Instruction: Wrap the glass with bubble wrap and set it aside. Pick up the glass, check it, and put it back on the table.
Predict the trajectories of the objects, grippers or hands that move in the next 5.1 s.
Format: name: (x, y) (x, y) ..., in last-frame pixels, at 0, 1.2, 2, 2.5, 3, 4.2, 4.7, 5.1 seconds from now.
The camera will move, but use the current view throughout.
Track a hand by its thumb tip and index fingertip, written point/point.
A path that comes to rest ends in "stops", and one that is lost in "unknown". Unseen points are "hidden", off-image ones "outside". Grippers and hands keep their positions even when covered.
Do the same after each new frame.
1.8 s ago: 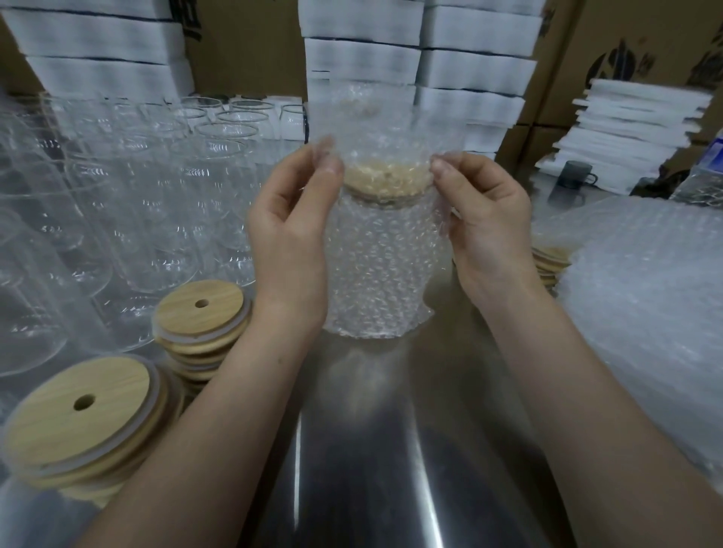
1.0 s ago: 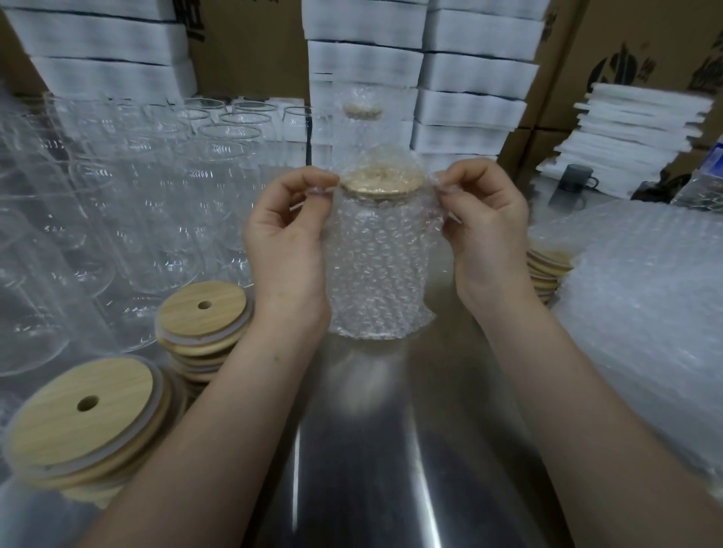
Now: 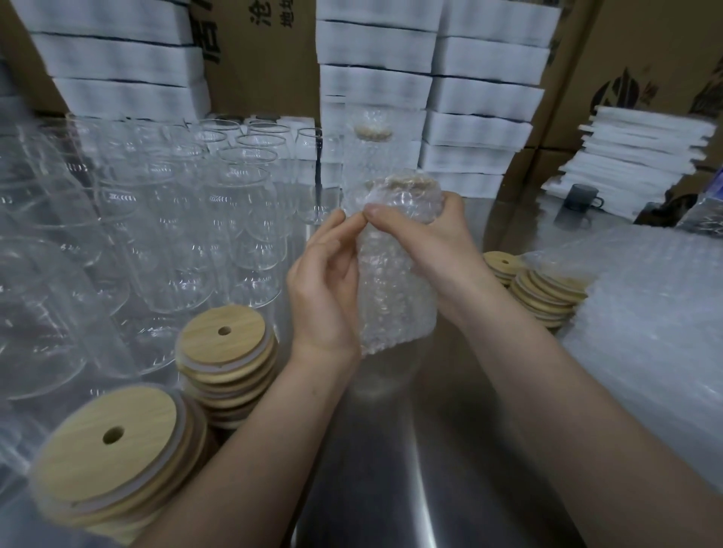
bubble-wrapped glass with wooden lid: (395, 262) (423, 174) (422, 167) stops
clear drinking glass: (317, 175) (317, 175) (302, 166) (324, 179) (359, 249) (375, 266) (394, 269) (394, 273)
left hand: (338, 243)/(367, 213) (355, 296)/(372, 277) (348, 290)/(367, 279) (342, 279)/(339, 247) (401, 250)/(352, 202) (411, 241)/(337, 196) (372, 227)/(370, 213) (413, 229)/(352, 197)
right hand: (360, 205)/(420, 192) (400, 146)/(444, 144) (319, 153)/(321, 129) (350, 162)/(355, 162) (405, 217)/(419, 173) (422, 224)/(396, 213) (427, 217)/(377, 222) (410, 224)/(399, 209)

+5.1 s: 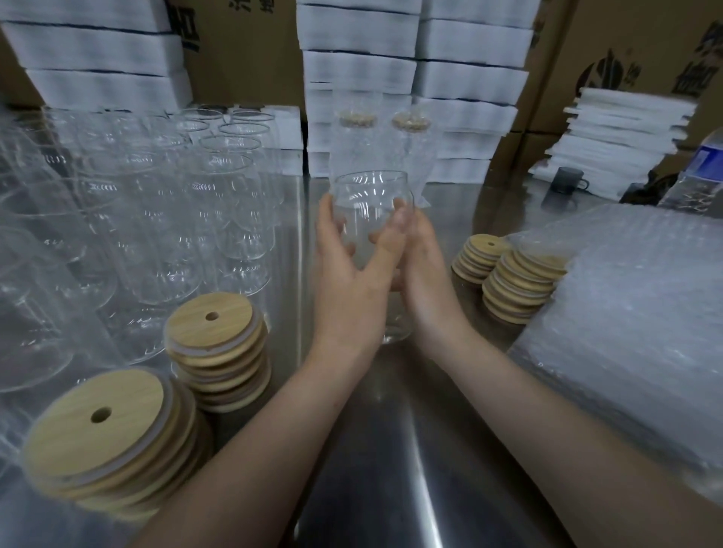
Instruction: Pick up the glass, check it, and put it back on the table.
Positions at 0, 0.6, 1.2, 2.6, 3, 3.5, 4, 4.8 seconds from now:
clear drinking glass: (374, 254) (375, 266) (382, 261) (378, 264) (379, 262) (389, 267) (384, 248) (383, 260)
left hand: (397, 215)/(338, 186) (377, 215)/(349, 211) (362, 214)/(336, 194) (383, 209)/(340, 196) (351, 216)/(357, 218) (349, 213)/(361, 203) (437, 264)/(370, 181) (417, 276)/(375, 209)
right hand: (396, 211)/(385, 197) (407, 207)/(380, 218) (405, 203)/(361, 226) (381, 215)/(376, 209) (422, 204)/(386, 197) (434, 179)/(399, 187) (410, 196)/(409, 175) (419, 202)/(437, 195)

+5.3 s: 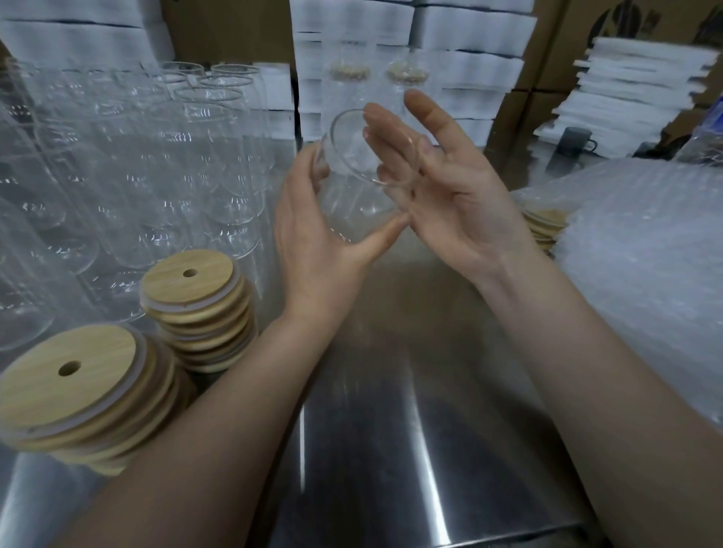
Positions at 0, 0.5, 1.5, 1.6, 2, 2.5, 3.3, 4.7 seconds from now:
clear drinking glass: (361, 175) (367, 183) (361, 217) (359, 216) (363, 187) (333, 197) (354, 192) (364, 198)
left hand: (406, 209)/(318, 151) (403, 217)/(320, 151) (391, 253)/(374, 163) (388, 254)/(379, 165) (402, 216)/(339, 135) (287, 142)/(317, 170) (357, 150)/(364, 175) (319, 158)/(386, 178)
right hand: (407, 146)/(402, 105) (363, 185)/(396, 115) (422, 156)/(422, 182) (427, 154)/(420, 189) (418, 181)/(404, 207) (374, 196)/(381, 167) (365, 178)/(373, 151) (342, 196)/(392, 165)

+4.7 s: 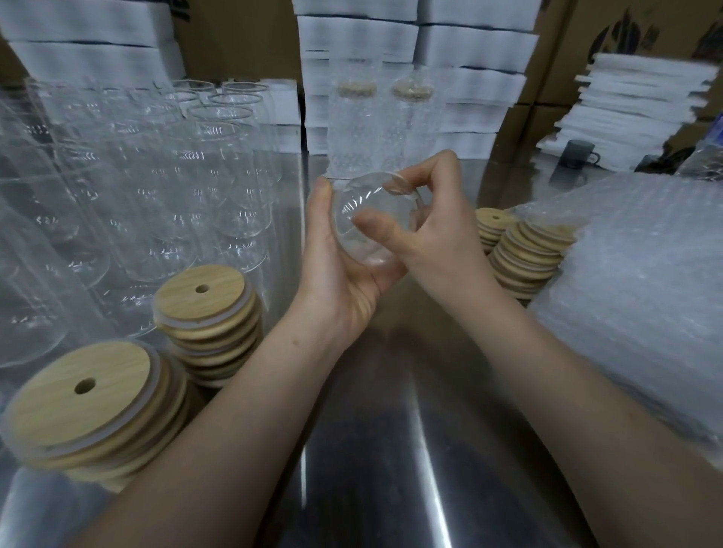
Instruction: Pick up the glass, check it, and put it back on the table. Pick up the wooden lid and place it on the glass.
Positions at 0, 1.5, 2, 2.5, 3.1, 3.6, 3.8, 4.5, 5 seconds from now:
clear drinking glass: (375, 217) hidden hidden (334, 192) (326, 189) stops
round wooden lid with hole: (202, 293) (203, 295) (281, 178) (435, 167) (431, 196) (417, 177) (389, 176) (408, 198) (374, 196)
right hand: (352, 214)/(401, 182) (188, 335)/(173, 251) (286, 204)/(286, 141) (465, 145)/(403, 158) (429, 158)/(412, 172) (437, 154)/(383, 152) (392, 168)/(393, 136) (434, 161)/(402, 166) (372, 209)/(378, 138)

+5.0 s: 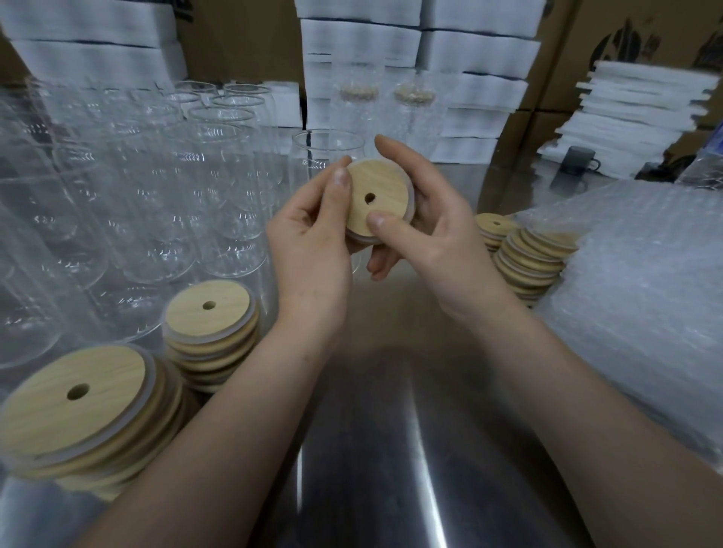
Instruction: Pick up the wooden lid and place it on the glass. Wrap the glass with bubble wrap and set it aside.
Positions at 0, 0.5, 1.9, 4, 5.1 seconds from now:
clear drinking glass: (322, 175) (322, 175) (370, 199) (320, 209) (316, 208)
round wooden lid with hole: (374, 200) (433, 182) (425, 159) (315, 136) (315, 136)
bubble wrap bag: (638, 234) (638, 234) (638, 234) (596, 209) (407, 213)
left hand: (332, 177)/(348, 168) (350, 211)/(271, 160) (380, 250)/(331, 176) (356, 228)/(282, 203) (378, 178)/(398, 197)
right hand: (372, 213)/(379, 143) (466, 157)/(433, 149) (412, 176)/(423, 124) outside (435, 207)/(390, 184)

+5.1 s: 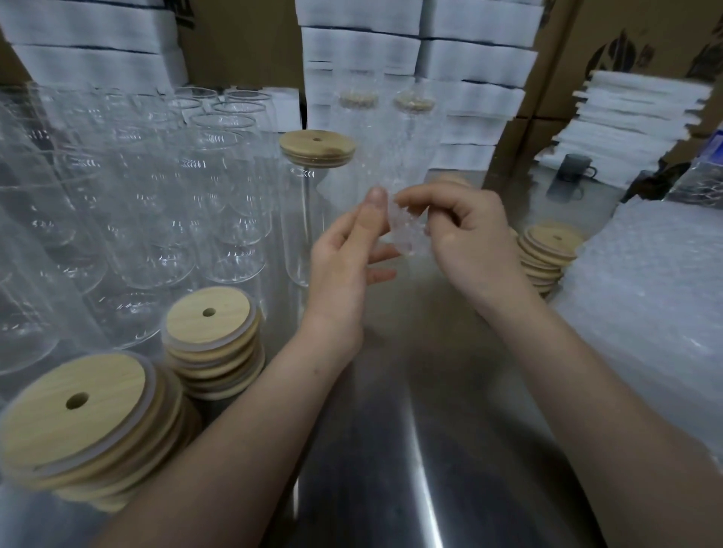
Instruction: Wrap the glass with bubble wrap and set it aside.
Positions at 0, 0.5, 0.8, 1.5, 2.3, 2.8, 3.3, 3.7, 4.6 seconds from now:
clear drinking glass: (315, 215) (315, 215) (315, 215) (315, 215) (420, 126) (446, 171) (465, 156) (451, 156) (429, 179)
round wooden lid with hole: (316, 145) (316, 145) (316, 145) (316, 145) (506, 47) (490, 60) (536, 70) (520, 76) (475, 89)
bubble wrap bag: (409, 224) (401, 241) (394, 242) (395, 240) (408, 244) (392, 233) (401, 219) stops
left hand: (381, 188)/(400, 206) (376, 244)/(390, 222) (387, 241)/(387, 225) (377, 253)/(376, 283) (380, 223)/(387, 269) (356, 196)/(363, 252) (376, 213)/(380, 250) (395, 242)/(355, 186) (428, 277)/(336, 155)
right hand: (436, 217)/(392, 193) (384, 252)/(383, 209) (408, 231)/(391, 218) (436, 164)/(420, 99) (445, 106)/(481, 70) (441, 143)/(503, 53) (447, 141)/(534, 83) (442, 143)/(526, 86) (414, 167)/(487, 88)

